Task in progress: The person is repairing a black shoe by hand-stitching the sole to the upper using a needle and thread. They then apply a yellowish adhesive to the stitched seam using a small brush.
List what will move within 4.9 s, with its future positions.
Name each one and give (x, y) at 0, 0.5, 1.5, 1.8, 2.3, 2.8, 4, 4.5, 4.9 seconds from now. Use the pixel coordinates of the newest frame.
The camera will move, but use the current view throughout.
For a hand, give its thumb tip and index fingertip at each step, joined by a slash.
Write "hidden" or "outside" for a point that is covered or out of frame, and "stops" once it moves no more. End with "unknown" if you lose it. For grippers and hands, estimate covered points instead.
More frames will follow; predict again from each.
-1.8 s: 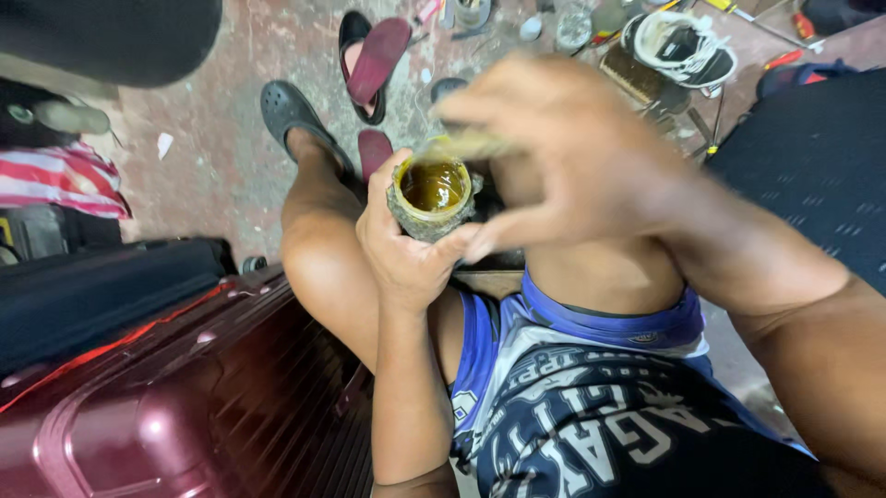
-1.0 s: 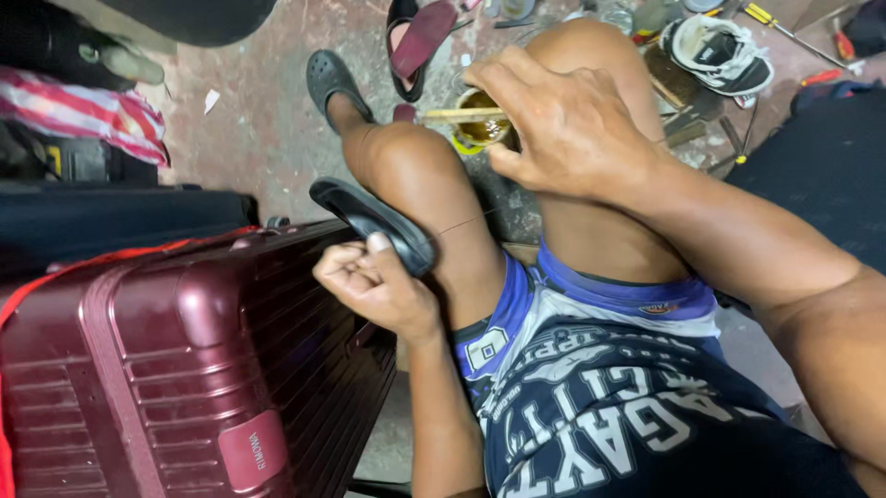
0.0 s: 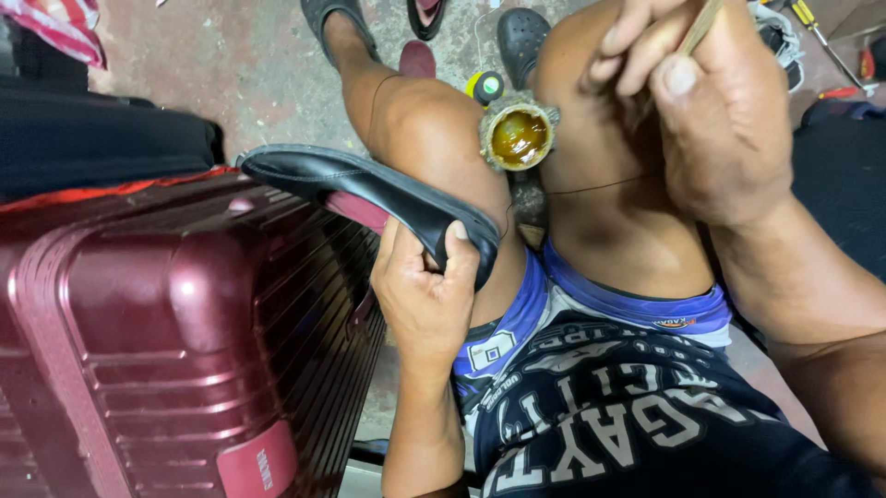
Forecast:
wooden glue applicator stick: (688, 44) (608, 118) (645, 91) (794, 170) (557, 244) (538, 260) (650, 147) (565, 110) (576, 245)
left hand: (457, 228)/(447, 218) (453, 229)/(444, 218) (445, 219)/(440, 220) (451, 204)/(446, 202) (455, 201)/(449, 197) (456, 200)/(451, 197) (441, 229)/(439, 224) (439, 223)/(437, 218) (445, 203)/(447, 213)
right hand: (642, 73)/(620, 74) (551, 131)/(552, 115) (628, 95)/(622, 92) (609, 220)/(613, 196) (532, 247)/(531, 224) (536, 267)/(517, 244) (638, 157)/(632, 139) (552, 133)/(549, 123) (550, 245)/(557, 235)

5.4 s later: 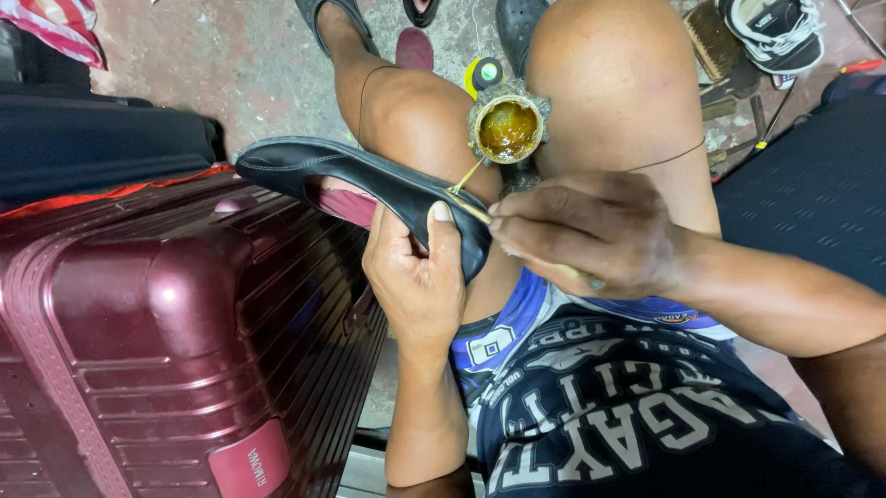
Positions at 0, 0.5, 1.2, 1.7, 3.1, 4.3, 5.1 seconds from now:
wooden glue applicator stick: (526, 237) (508, 245) (519, 260) (524, 247) (538, 264) (528, 254) (529, 151)
right hand: (501, 242)/(507, 232) (504, 254)/(494, 239) (510, 270)/(506, 249) (520, 259)/(505, 237) (526, 268)/(520, 250) (530, 266)/(509, 244) (539, 153)/(538, 136)

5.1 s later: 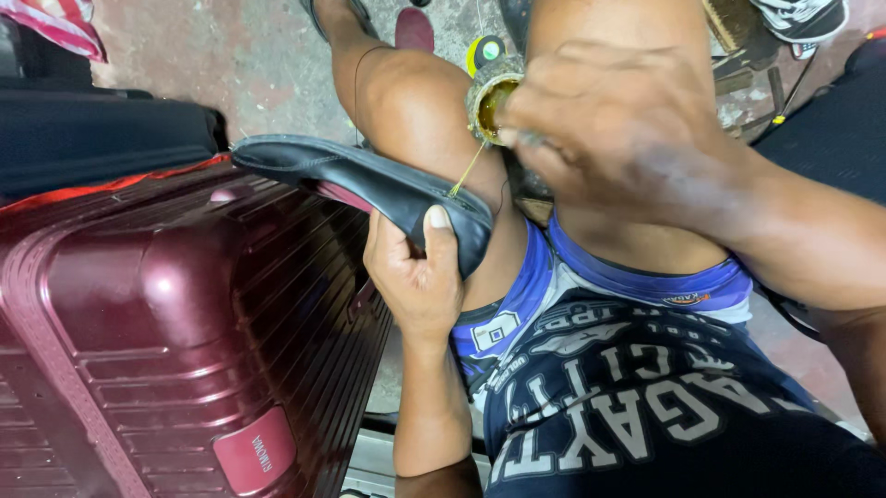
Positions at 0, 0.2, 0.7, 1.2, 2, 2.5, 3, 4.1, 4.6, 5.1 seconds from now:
wooden glue applicator stick: (523, 136) (580, 101) (538, 226) (516, 234) (546, 250) (512, 242) (510, 243) (541, 272) (529, 245) (537, 235)
left hand: (434, 207)/(431, 202) (424, 197)/(426, 199) (429, 192)/(433, 197) (434, 189)/(435, 193) (434, 203)/(434, 201) (445, 206)/(442, 198) (445, 205)/(443, 196) (435, 211)/(433, 202) (444, 192)/(441, 186) (442, 192)/(440, 190)
right hand: (533, 138)/(532, 120) (535, 122)/(542, 107) (519, 233)/(518, 220) (520, 246)/(501, 231) (533, 260)/(531, 242) (517, 252)/(501, 237) (525, 259)/(498, 237) (532, 275)/(533, 255) (536, 261)/(513, 238) (525, 232)/(517, 228)

